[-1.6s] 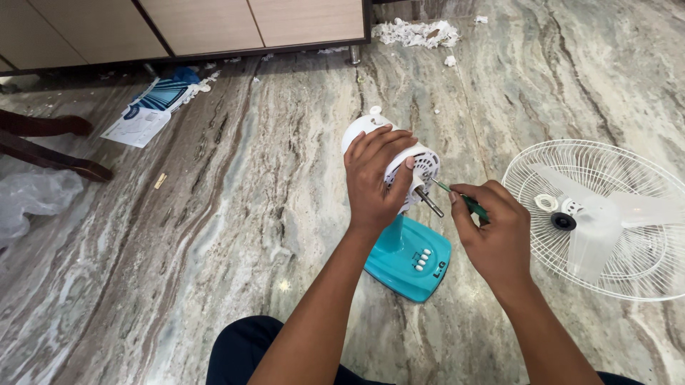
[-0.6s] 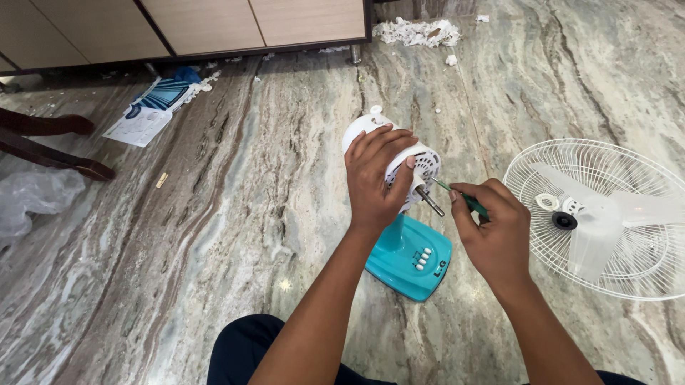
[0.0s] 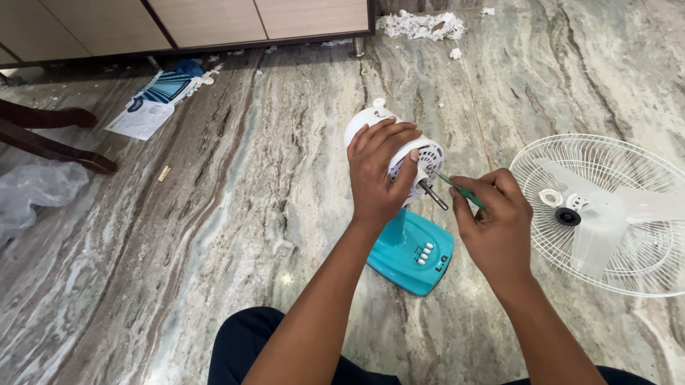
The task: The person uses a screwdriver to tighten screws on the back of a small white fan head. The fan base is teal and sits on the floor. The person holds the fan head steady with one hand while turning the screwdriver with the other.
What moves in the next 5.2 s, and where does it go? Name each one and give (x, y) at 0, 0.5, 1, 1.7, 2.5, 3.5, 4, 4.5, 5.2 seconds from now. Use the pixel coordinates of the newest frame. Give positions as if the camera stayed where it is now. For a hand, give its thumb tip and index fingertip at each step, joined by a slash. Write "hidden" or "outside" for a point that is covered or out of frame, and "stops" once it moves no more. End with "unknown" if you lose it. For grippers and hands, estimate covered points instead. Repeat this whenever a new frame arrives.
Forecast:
left hand: (416, 152)/(418, 134) (448, 121)/(415, 129) (437, 116)/(422, 121) (438, 109)/(423, 120) (437, 111)/(423, 122) (438, 110)/(425, 121) (440, 108)/(426, 118) (440, 108)/(429, 113) (443, 108)/(428, 120)

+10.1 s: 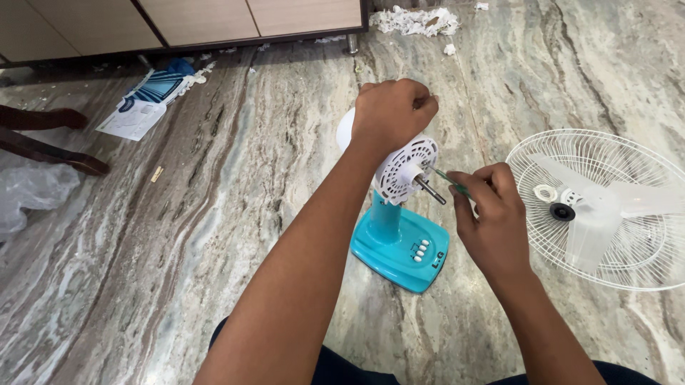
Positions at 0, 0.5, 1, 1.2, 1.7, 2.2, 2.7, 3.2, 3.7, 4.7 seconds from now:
left hand: (433, 102)/(424, 110) (434, 102)/(423, 113) (435, 103)/(424, 114) (433, 104)/(421, 116) (435, 101)/(425, 112) (412, 137)/(422, 135) (403, 144)/(418, 132) stops

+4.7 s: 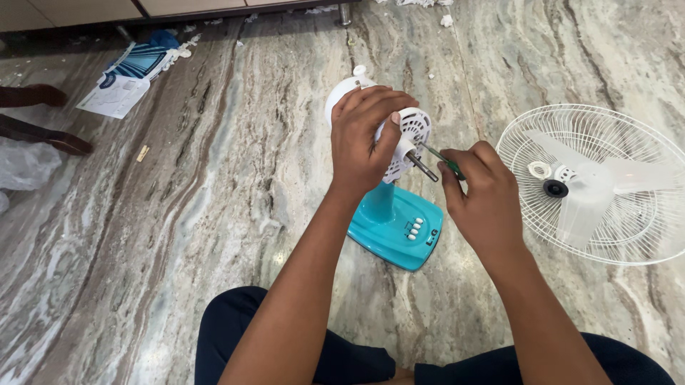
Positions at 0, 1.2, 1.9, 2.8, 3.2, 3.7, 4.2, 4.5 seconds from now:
green-handled screwdriver: (445, 161) (446, 159) (440, 167) (480, 195) (482, 199) (483, 207) (498, 178) (469, 180)
table fan body with white motor head and teal base: (387, 176) (394, 174) (394, 174) (398, 163) (394, 158) (389, 160) (392, 182) (388, 182)
left hand: (395, 117)/(411, 105) (402, 124)/(414, 109) (404, 124)/(415, 108) (405, 115)/(419, 103) (404, 116)/(418, 102) (402, 113)/(415, 100) (425, 117)/(417, 114) (431, 111)/(418, 115)
right hand: (441, 167)/(444, 157) (423, 156)/(430, 142) (425, 153)/(436, 147) (471, 198)/(477, 201) (475, 201)/(483, 205) (470, 211)/(483, 206) (495, 171)/(499, 172) (480, 182)/(468, 177)

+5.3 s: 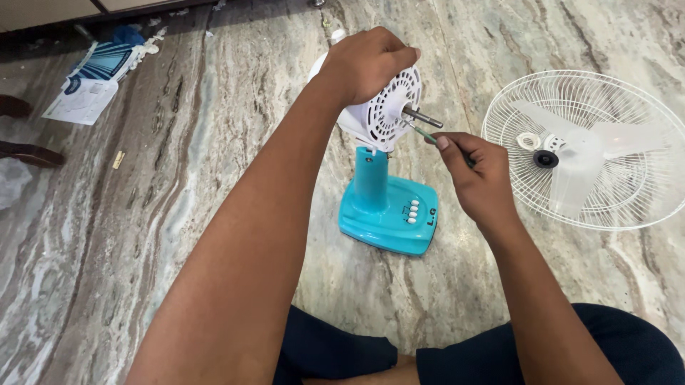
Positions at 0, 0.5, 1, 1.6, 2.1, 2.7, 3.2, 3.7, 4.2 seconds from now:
green-handled screwdriver: (431, 139) (429, 139) (428, 139) (429, 142) (422, 140) stops
left hand: (414, 55)/(398, 67) (418, 55)/(403, 67) (419, 55)/(401, 71) (418, 57)/(401, 72) (414, 63)/(400, 78) (413, 66)/(400, 80) (399, 160)/(390, 68) (399, 157)/(389, 73) (399, 153)/(388, 74)

